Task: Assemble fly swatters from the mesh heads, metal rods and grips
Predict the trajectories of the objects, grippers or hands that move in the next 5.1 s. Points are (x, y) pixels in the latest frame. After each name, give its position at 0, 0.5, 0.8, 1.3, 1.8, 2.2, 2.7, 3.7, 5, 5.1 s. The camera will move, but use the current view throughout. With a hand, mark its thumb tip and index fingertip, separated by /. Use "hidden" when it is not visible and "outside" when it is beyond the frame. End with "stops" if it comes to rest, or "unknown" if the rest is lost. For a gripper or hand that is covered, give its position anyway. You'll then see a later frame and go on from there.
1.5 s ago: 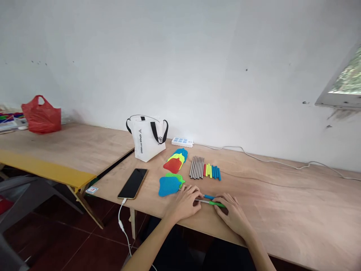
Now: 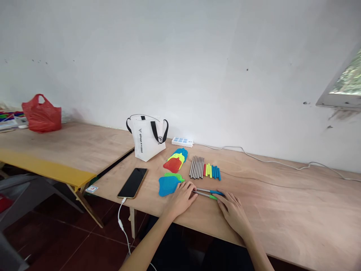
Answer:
blue mesh swatter head: (168, 185) (168, 185) (168, 185) (168, 185) (168, 185) (168, 185) (171, 183) (178, 174) (181, 175) (180, 175)
metal rod with blue grip: (210, 191) (210, 191) (210, 191) (210, 191) (210, 191) (210, 192) (210, 192) (220, 191) stops
left hand: (196, 194)/(196, 193) (196, 195)/(196, 193) (195, 195)/(196, 193) (195, 195)/(196, 193) (195, 195)/(196, 193) (194, 192)/(197, 189) (170, 192)/(165, 174) (177, 168)/(177, 167) (180, 170)/(181, 169) (179, 170)/(180, 169)
right hand: (220, 201)/(212, 194) (219, 201)/(212, 194) (219, 201)/(212, 194) (219, 201)/(212, 194) (219, 201)/(212, 195) (219, 201)/(212, 195) (218, 200)/(214, 195) (224, 197)/(221, 196) stops

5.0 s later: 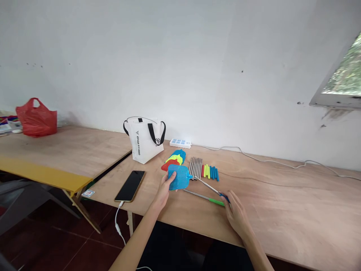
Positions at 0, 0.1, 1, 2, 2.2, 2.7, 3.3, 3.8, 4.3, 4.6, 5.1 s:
blue mesh swatter head: (179, 177) (178, 177) (179, 180) (199, 193) (198, 193) (175, 181) (176, 191) stops
green mesh swatter head: (173, 190) (173, 190) (173, 190) (173, 190) (173, 190) (173, 190) (166, 178) (165, 180) (160, 189) (156, 196) (169, 176)
metal rod with blue grip: (218, 192) (218, 192) (216, 195) (237, 212) (238, 211) (210, 192) (210, 196) stops
metal rod with green grip: (209, 199) (209, 199) (209, 199) (209, 199) (209, 199) (209, 199) (210, 200) (212, 199) (213, 200) (213, 199) (217, 194)
left hand: (178, 172)/(179, 171) (177, 171)/(178, 170) (177, 174)/(178, 169) (196, 188)/(196, 188) (197, 188)/(197, 189) (173, 174)/(170, 169) (168, 182)/(172, 177) (165, 184)/(162, 176) unknown
right hand: (222, 199)/(218, 196) (223, 199)/(218, 195) (224, 201)/(217, 196) (216, 203)/(211, 202) (215, 203)/(209, 202) (214, 202)/(209, 198) (214, 201)/(211, 203) (216, 199)/(213, 202) (215, 200)/(214, 202) (215, 200)/(214, 202) (219, 198)/(215, 195)

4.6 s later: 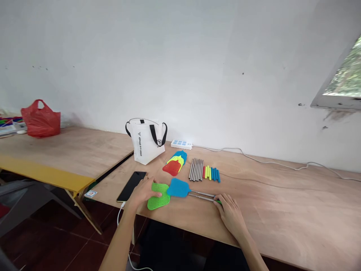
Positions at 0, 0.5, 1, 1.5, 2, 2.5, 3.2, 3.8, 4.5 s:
blue mesh swatter head: (179, 188) (179, 188) (179, 188) (179, 188) (179, 188) (179, 188) (179, 188) (186, 185) (186, 182)
green mesh swatter head: (159, 196) (172, 175) (179, 180) (180, 182) (190, 192) (192, 196) (175, 190) (179, 189) (183, 193)
metal rod with green grip: (214, 200) (218, 195) (217, 195) (216, 196) (228, 209) (229, 208) (209, 200) (212, 199) (218, 201)
left hand: (159, 195)/(156, 184) (173, 171)/(172, 171) (180, 173)/(180, 170) (182, 175)/(182, 174) (195, 189)/(193, 188) (199, 191)/(194, 193) (177, 180)/(172, 174) (180, 188)/(181, 180) (183, 189)/(184, 183)
right hand: (217, 201)/(215, 203) (221, 199)/(217, 197) (220, 200)/(214, 194) (221, 201)/(214, 195) (212, 205)/(209, 204) (213, 205)/(206, 202) (220, 205)/(219, 203) (224, 203)/(225, 204) (224, 201)/(224, 204)

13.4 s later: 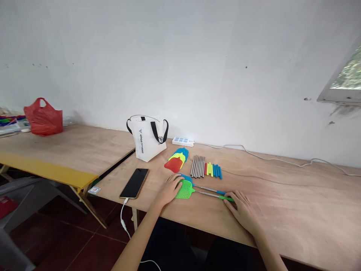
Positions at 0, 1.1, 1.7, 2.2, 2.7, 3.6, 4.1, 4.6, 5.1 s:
right hand: (225, 200)/(224, 199) (226, 200)/(225, 193) (226, 200)/(225, 193) (226, 199)/(225, 193) (226, 199)/(225, 193) (226, 199)/(225, 193) (226, 199)/(225, 193) (226, 199)/(225, 193) (228, 198)/(227, 189)

